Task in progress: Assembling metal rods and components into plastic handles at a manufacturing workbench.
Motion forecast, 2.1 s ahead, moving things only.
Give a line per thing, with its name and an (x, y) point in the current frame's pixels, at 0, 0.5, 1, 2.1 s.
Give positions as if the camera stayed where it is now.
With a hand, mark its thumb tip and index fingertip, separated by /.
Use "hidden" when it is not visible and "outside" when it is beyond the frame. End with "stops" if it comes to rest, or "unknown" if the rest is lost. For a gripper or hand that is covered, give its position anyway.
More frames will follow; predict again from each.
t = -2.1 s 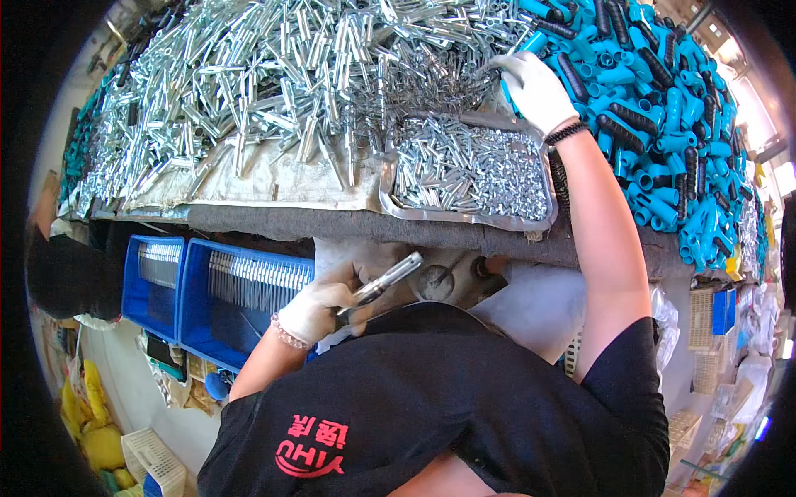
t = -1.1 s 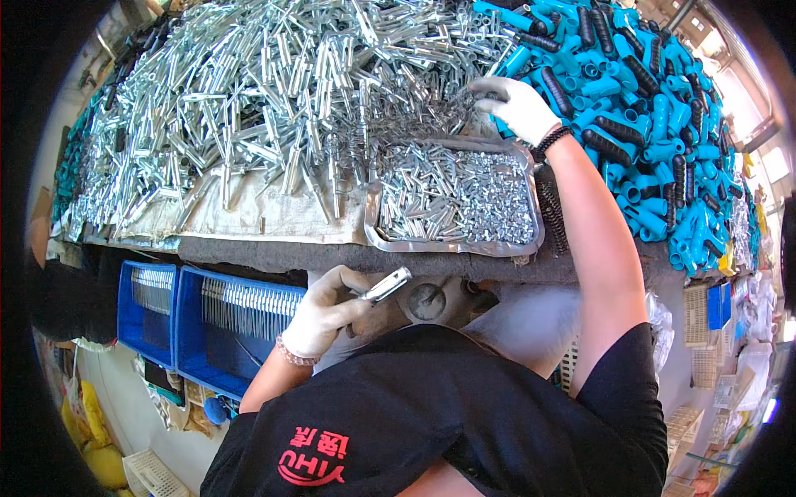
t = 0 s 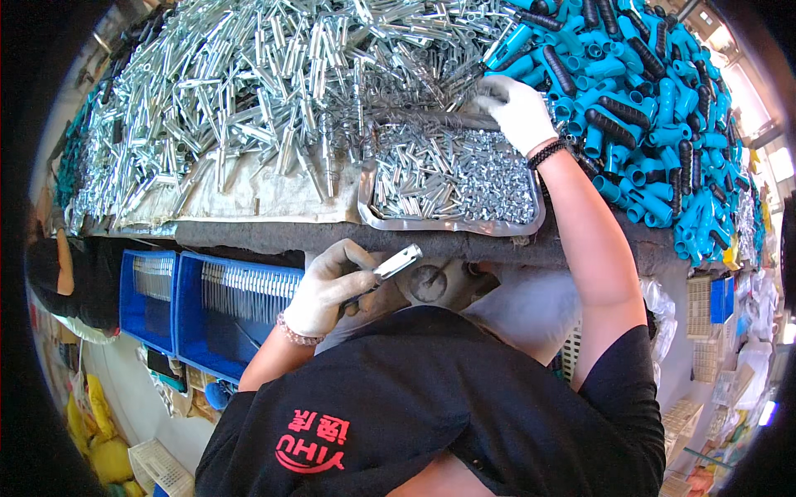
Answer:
steel rod assembly: (379, 273) (375, 274) (357, 277) (285, 315)
left hand: (372, 274)/(367, 272) (365, 278)/(361, 274) (344, 276)/(341, 276) (277, 317)/(278, 306)
right hand: (480, 97)/(488, 83) (474, 71)/(474, 55) (517, 137)/(509, 121) (511, 43)/(509, 42)

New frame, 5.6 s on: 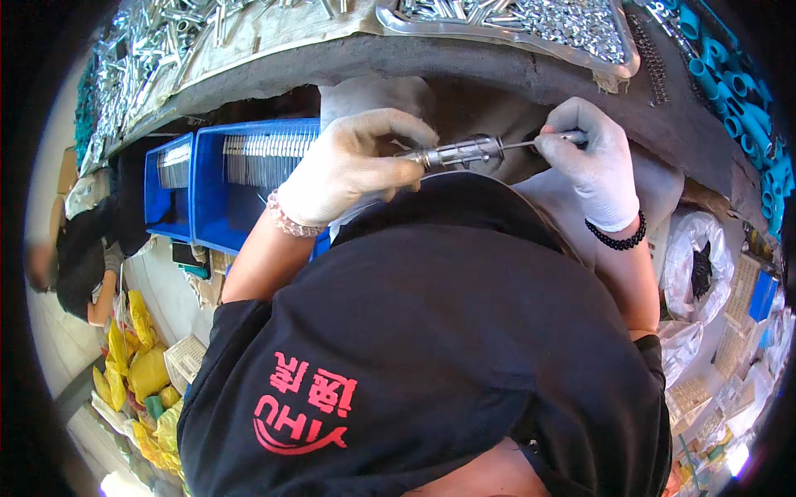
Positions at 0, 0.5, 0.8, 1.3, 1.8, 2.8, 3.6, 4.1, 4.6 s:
steel rod assembly: (435, 158) (441, 158) (440, 165) (445, 150) (428, 141) (386, 132) (428, 163) (429, 178) (410, 171)
thin metal pin with spring: (529, 143) (522, 140) (501, 154) hidden hidden hidden (504, 140) hidden hidden
teal slotted plastic sleeve: hidden hidden hidden hidden hidden hidden (584, 146) (511, 172) (480, 161)
left hand: (418, 173)/(424, 145) (433, 172)/(432, 152) (430, 182)/(427, 163) (437, 167)/(433, 150) (404, 158)/(406, 147) (382, 135)/(395, 123) (409, 150)/(409, 150) (444, 144)/(447, 157) (446, 133)/(448, 132)
right hand: (541, 139)/(547, 136) (512, 144)/(519, 137) (513, 140)/(505, 153) (520, 130)/(515, 133) (619, 14)/(613, 4) unknown

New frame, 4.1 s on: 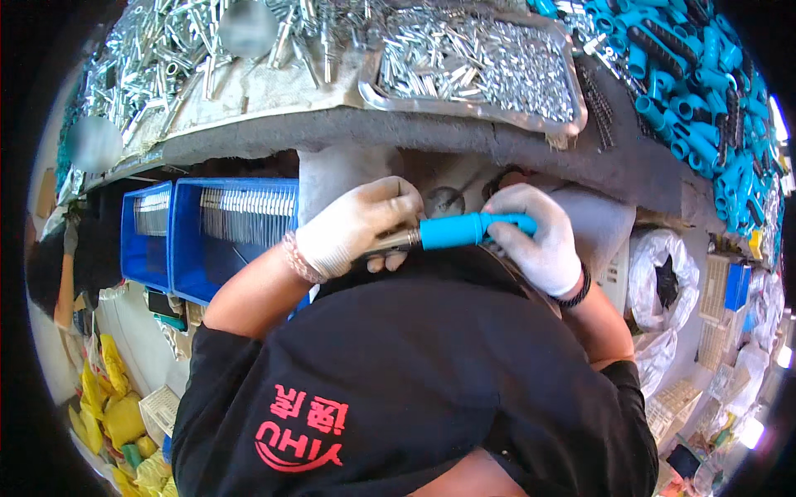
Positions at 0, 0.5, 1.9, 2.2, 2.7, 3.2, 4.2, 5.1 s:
steel rod assembly: (404, 239) (387, 233) hidden hidden hidden hidden (422, 205) (422, 222)
teal slotted plastic sleeve: (475, 229) (448, 220) (405, 182) (406, 184) (426, 193) (446, 217) (448, 109) (457, 118)
small metal pin: hidden hidden (447, 130) (421, 170) hidden hidden hidden hidden
left hand: (417, 208)/(418, 218) (419, 199)/(418, 196) (402, 204)/(412, 205) (408, 202)/(417, 201) (425, 222)/(441, 195) (434, 247)/(433, 220) (433, 91)/(459, 122) (446, 115)/(472, 100)
right hand: (491, 224)/(492, 209) (468, 212)/(465, 208) (460, 132)/(455, 117) (438, 172)/(435, 160) (453, 201)/(449, 181) (456, 230)/(442, 207) (552, 86)/(548, 80) (487, 130)/(485, 124)

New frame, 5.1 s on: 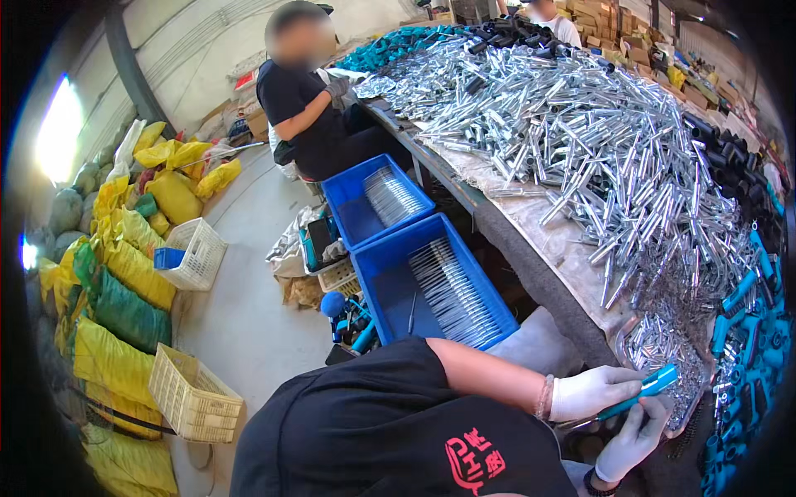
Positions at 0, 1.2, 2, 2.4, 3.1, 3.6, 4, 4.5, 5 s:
steel rod assembly: (575, 424) (568, 405) (573, 419) (578, 404) (583, 354) (546, 323) (567, 299) (576, 362) (579, 441)
teal slotted plastic sleeve: (638, 390) (630, 365) (634, 387) (638, 382) (609, 283) (569, 268) (588, 251) (621, 332) (614, 435)
black grip sleeve: hidden hidden hidden hidden hidden hidden hidden (699, 314) (652, 428)
left hand: (641, 387)/(650, 386) (638, 349)/(631, 373) (635, 358)/(643, 396) (634, 357)/(625, 390) (597, 268)/(622, 294) (557, 250)/(578, 269) (575, 235)/(594, 260) (621, 317)/(612, 341) (644, 409)/(618, 441)
right hand: (642, 406)/(644, 403) (682, 402)/(686, 396) (642, 398)/(644, 397) (623, 395)/(617, 385) (577, 391)/(581, 387) (759, 260)/(763, 259) (734, 189)/(747, 181) (707, 330)/(719, 299) (651, 434)/(683, 417)

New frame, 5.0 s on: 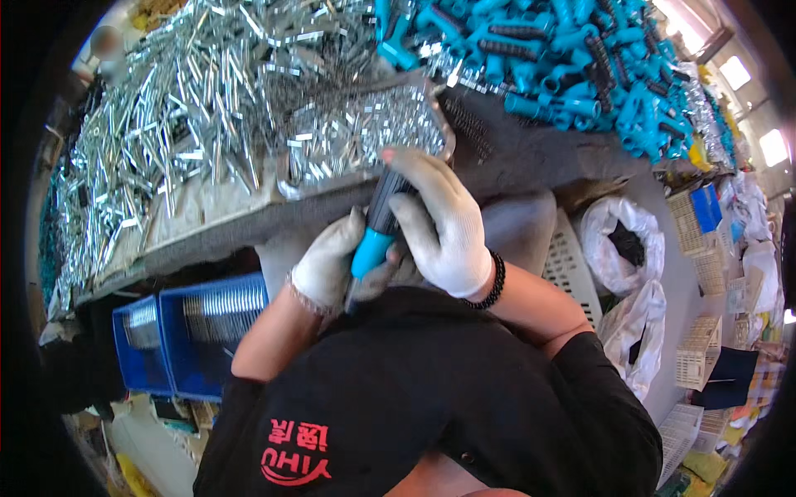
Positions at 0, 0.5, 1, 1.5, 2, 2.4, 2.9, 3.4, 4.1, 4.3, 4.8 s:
steel rod assembly: (352, 296) (331, 303) (336, 291) hidden hidden hidden hidden hidden hidden hidden hidden
teal slotted plastic sleeve: (372, 248) (348, 260) (353, 247) (357, 243) (347, 236) (307, 235) (309, 264) (314, 277) (312, 261) (297, 253) (307, 274)
black grip sleeve: (389, 199) (358, 219) (363, 208) (377, 231) (372, 220) (325, 208) (337, 241) (343, 255) (337, 244) (320, 237) (316, 245)
black coil spring: hidden (483, 146) (472, 135) (414, 205) (409, 197) hidden hidden hidden hidden hidden hidden
teal pistol-grip handle: hidden hidden hidden hidden hidden outside (378, 118) (407, 168) (403, 193) (371, 174) (364, 193)
left hand: (349, 207)/(396, 238) (346, 226)/(365, 233) (349, 213)/(367, 224) (374, 253)/(371, 228) (375, 248)/(354, 205) (328, 229)/(326, 209) (336, 270)/(332, 232) (347, 291)/(334, 247) (350, 284)/(346, 236) (336, 278)/(339, 239) (345, 282)/(348, 251)
right hand: (398, 202)/(394, 155) (481, 123)/(482, 119) (466, 121)/(472, 119) (447, 212)/(445, 196) (422, 191)/(425, 190) (514, 7)/(527, 4) (386, 144)/(374, 125) (428, 207)/(415, 120) (458, 193)/(416, 167) (461, 214)/(407, 196) (446, 220)/(392, 208)

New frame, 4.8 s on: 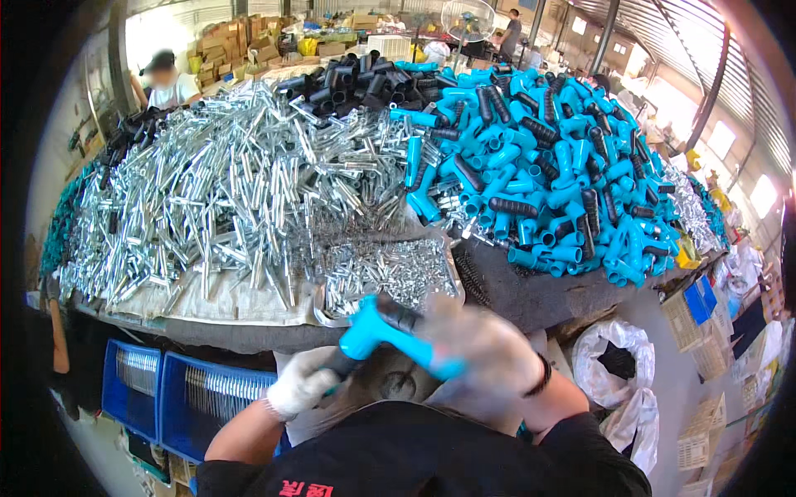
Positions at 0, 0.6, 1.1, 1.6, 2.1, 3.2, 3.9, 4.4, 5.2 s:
steel rod assembly: hidden hidden (315, 356) (326, 333) (349, 352) (365, 367) (368, 368) (370, 370) hidden
teal slotted plastic sleeve: (330, 383) (341, 381) (284, 361) (297, 344) (314, 355) (319, 371) (327, 372) (328, 373) (418, 374)
black grip sleeve: (341, 360) (359, 367) (250, 367) (263, 356) (277, 361) (280, 371) (285, 374) (286, 370) (450, 369)
teal pistol-grip handle: (392, 331) (403, 329) (222, 375) (235, 371) (244, 366) (238, 368) (242, 376) (243, 367) (503, 363)
threaded metal nozzle: hidden hidden (460, 225) (458, 226) (389, 351) (405, 363) (408, 362) (411, 367) hidden
left hand: (364, 395)/(366, 369) (352, 384)/(349, 362) (266, 356)/(295, 345) (279, 338)/(304, 326) (306, 350)/(326, 338) (328, 372)/(339, 354) (332, 371)/(344, 357) (334, 368)/(348, 356) (402, 383)/(398, 375)
right hand: (458, 364)/(421, 354) (411, 283)/(401, 266) (453, 239)/(450, 227) (463, 234)/(468, 226) (384, 361)/(384, 345) (400, 368)/(400, 360) (406, 360)/(406, 354) (411, 371)/(410, 357) (504, 334)/(479, 346)

